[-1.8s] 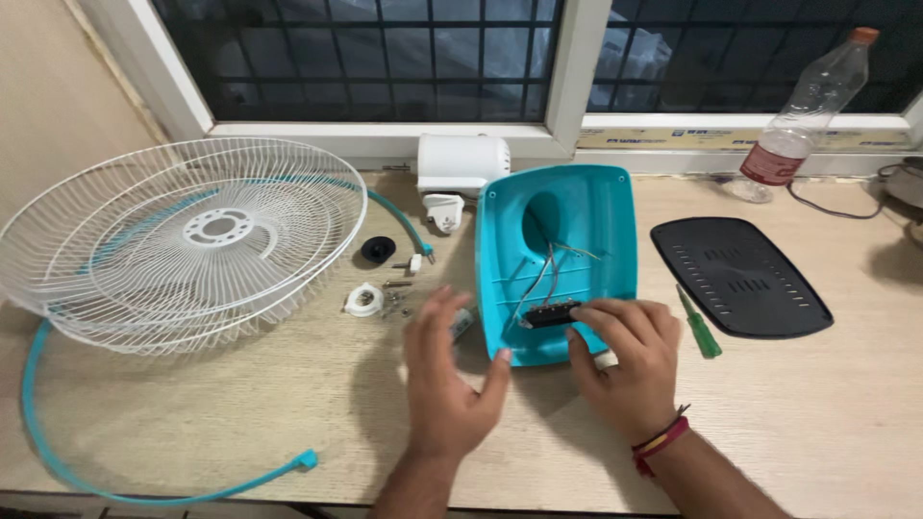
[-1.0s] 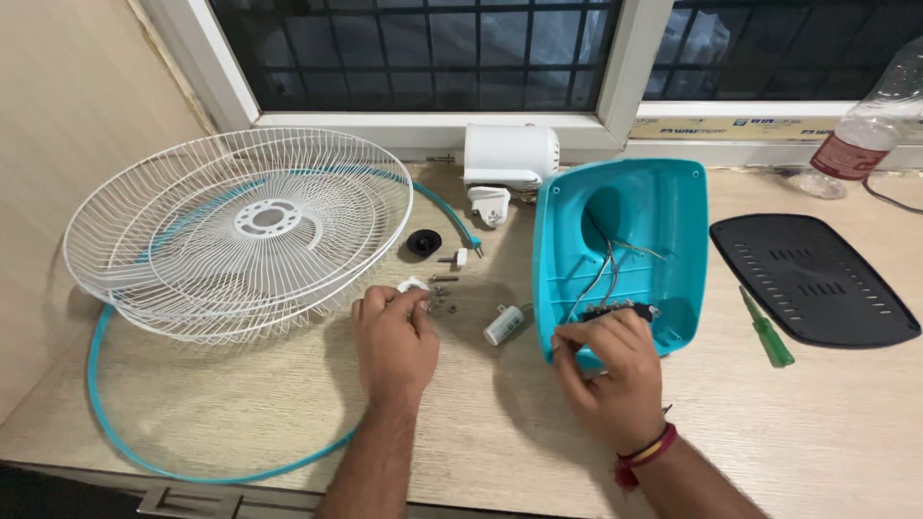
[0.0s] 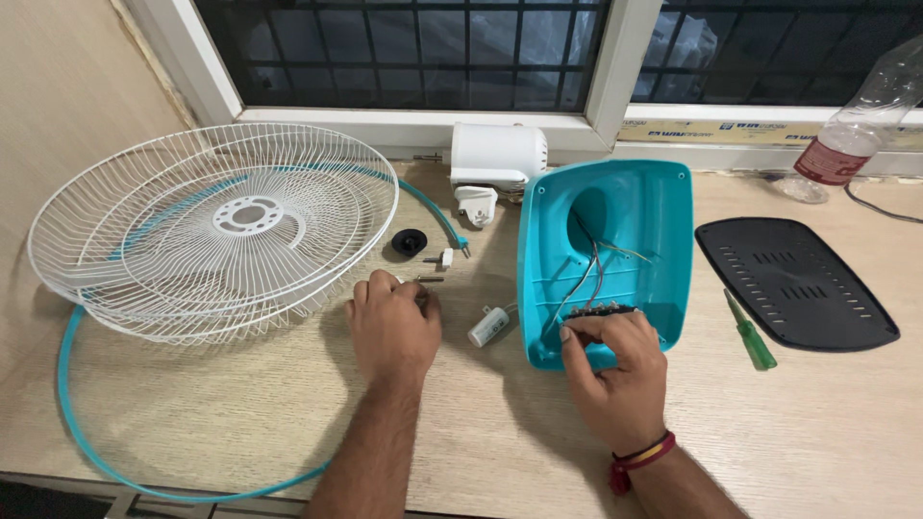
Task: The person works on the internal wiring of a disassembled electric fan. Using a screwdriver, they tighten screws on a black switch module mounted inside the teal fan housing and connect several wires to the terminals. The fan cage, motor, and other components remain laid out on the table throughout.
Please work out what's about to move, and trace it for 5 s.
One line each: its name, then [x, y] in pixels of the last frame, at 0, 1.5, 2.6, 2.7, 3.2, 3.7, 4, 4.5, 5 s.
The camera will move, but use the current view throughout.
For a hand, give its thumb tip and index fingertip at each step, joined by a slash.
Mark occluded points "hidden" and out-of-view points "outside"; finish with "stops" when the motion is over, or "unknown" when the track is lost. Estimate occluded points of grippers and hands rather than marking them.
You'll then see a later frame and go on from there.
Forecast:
left hand: [431, 299]/[419, 299] [552, 326]/[544, 313] [567, 334]/[568, 315] [567, 335]/[568, 315] [564, 334]/[566, 318] [564, 336]/[564, 316] stops
right hand: [568, 337]/[569, 332] [584, 338]/[585, 329] [586, 343]/[589, 335] [585, 342]/[588, 334] [578, 342]/[582, 331] [582, 335]/[584, 333] [580, 333]/[586, 327] [581, 333]/[586, 327] [585, 330]/[593, 332]

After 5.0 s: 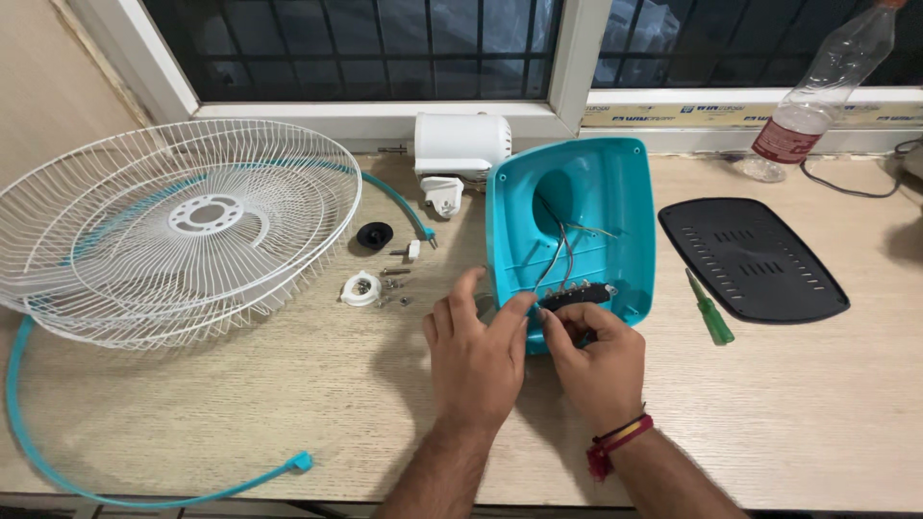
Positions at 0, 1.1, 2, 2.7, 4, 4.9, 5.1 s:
green-handled screwdriver: [710, 310] [710, 310] [710, 310] [697, 307] [606, 345] [581, 348] [571, 350]
left hand: [522, 324]/[527, 297] [530, 314]/[539, 304] [540, 318]/[539, 308] stops
right hand: [547, 316]/[554, 318] [547, 316]/[553, 322] [580, 307]/[579, 310] [684, 317]/[695, 304] [607, 347]/[602, 330] [573, 360]/[572, 336] [566, 356]/[576, 338]

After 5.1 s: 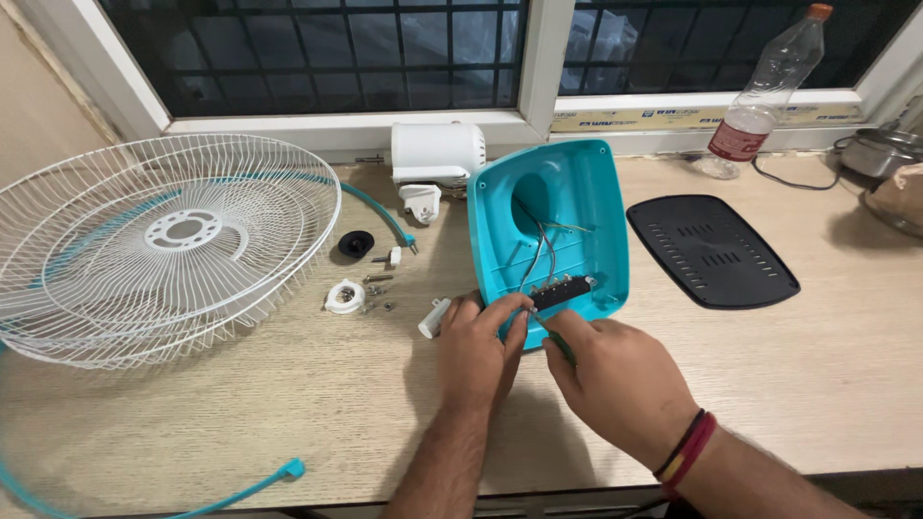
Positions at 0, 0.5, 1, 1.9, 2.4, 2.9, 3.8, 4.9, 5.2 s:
green-handled screwdriver: [557, 340] [555, 330] [574, 340] [574, 331] [575, 330] [578, 326] [571, 322] [583, 321] [587, 314]
left hand: [527, 315]/[526, 301] [528, 318]/[527, 303] [530, 319]/[530, 301] [531, 318]/[530, 302] [533, 316]/[529, 304] [528, 317]/[528, 301] [525, 317]/[524, 292] [521, 319]/[503, 275] [523, 316]/[510, 295]
right hand: [551, 348]/[559, 330] [551, 335]/[562, 331] [562, 344]/[569, 332] [559, 329]/[580, 322] [564, 329]/[584, 320] [558, 328]/[580, 313] [572, 323]/[590, 318] [579, 335]/[577, 318] [588, 320]/[584, 311]

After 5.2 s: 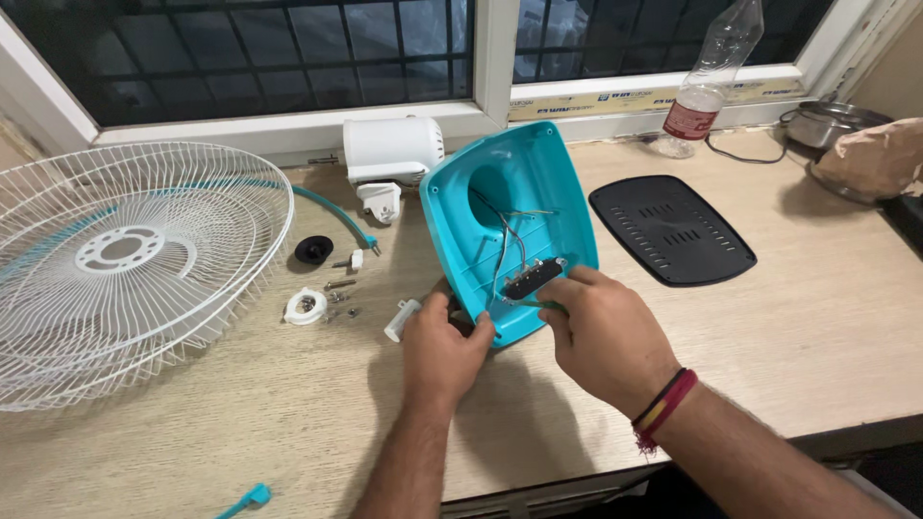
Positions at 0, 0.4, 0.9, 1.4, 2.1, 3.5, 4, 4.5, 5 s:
green-handled screwdriver: [547, 306] [533, 306] [517, 307] [521, 313] [516, 305] hidden hidden [532, 297] [557, 300]
left hand: [486, 311]/[472, 291] [488, 304]/[470, 286] [494, 295]/[472, 285] [490, 299]/[471, 281] [488, 297]/[469, 269] [480, 286]/[470, 277] [508, 289]/[484, 264] [506, 283]/[490, 272] [505, 285]/[491, 272]
right hand: [549, 311]/[545, 302] [544, 334]/[544, 326] [544, 333]/[540, 327] [527, 326]/[527, 323] [542, 328]/[521, 303] [547, 336]/[542, 326] [558, 316]/[557, 315] [556, 315]/[556, 318] [546, 306]/[554, 313]

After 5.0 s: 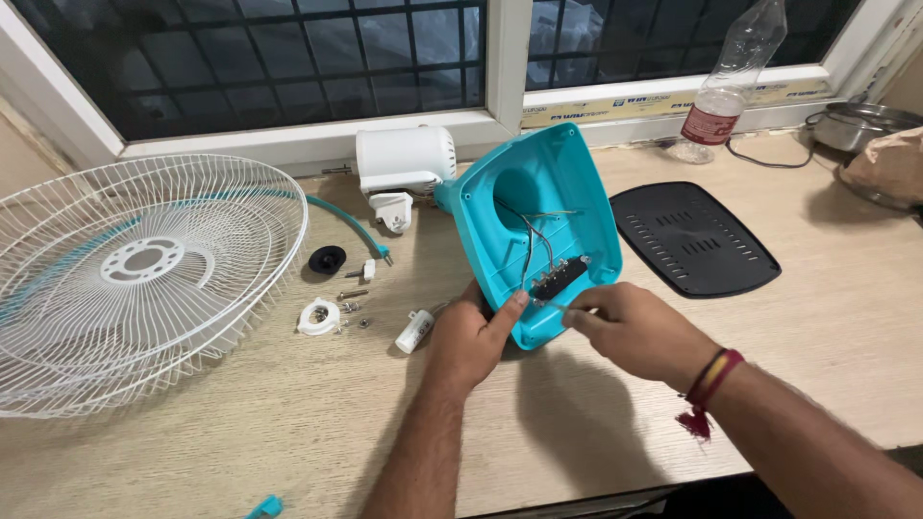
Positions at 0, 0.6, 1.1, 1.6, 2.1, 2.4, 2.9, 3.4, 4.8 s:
green-handled screwdriver: [577, 311] [583, 329] [572, 344] [572, 343] [544, 321] [536, 320] [544, 323] [568, 320] [545, 315]
left hand: [522, 296]/[509, 282] [503, 302]/[489, 274] [514, 314]/[497, 270] [515, 314]/[500, 275] [516, 317]/[499, 277] [519, 315]/[496, 271] stops
right hand: [565, 317]/[573, 324] [581, 340]/[567, 306] [560, 348]/[563, 338] [559, 345]/[559, 330] [564, 342]/[564, 331] [569, 357]/[569, 348] [561, 341]/[564, 357] [558, 324]/[561, 329] [557, 335]/[538, 337]

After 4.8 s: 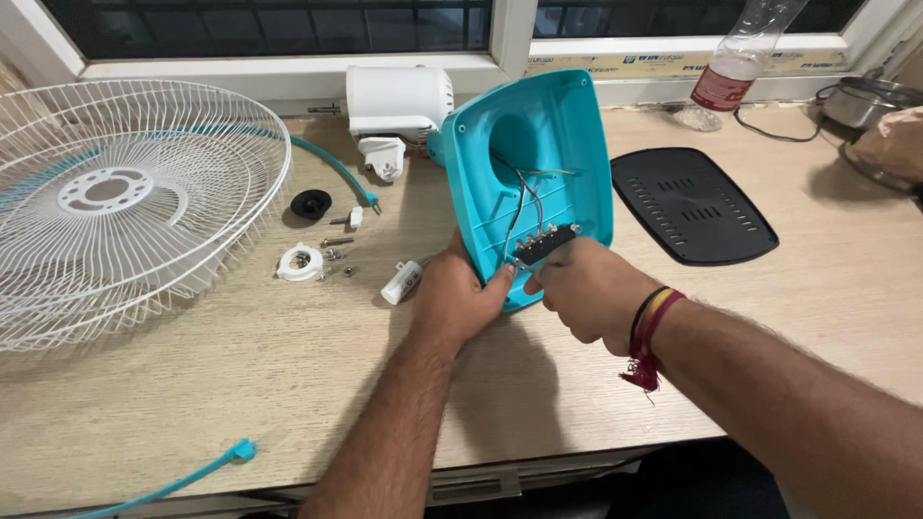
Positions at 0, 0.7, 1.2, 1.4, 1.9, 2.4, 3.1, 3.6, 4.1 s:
green-handled screwdriver: [535, 268] [604, 278] [636, 245] [636, 246] [642, 273] stops
white cylindrical capacitor with leads: [401, 283] [401, 283] [401, 283] [401, 283] [350, 276] [357, 282] [396, 252] stops
left hand: [511, 267]/[483, 224] [508, 262]/[484, 218] [511, 269]/[487, 232] [510, 280]/[464, 232] [329, 282]/[322, 274] [326, 291]/[328, 270] [383, 284]/[357, 247] [306, 289]/[302, 273] [302, 281]/[303, 276]
right hand: [546, 290]/[526, 292] [601, 285]/[586, 275] [639, 259]/[633, 237] [626, 259]/[630, 219] [562, 276]/[559, 225] [552, 272]/[563, 223] stops

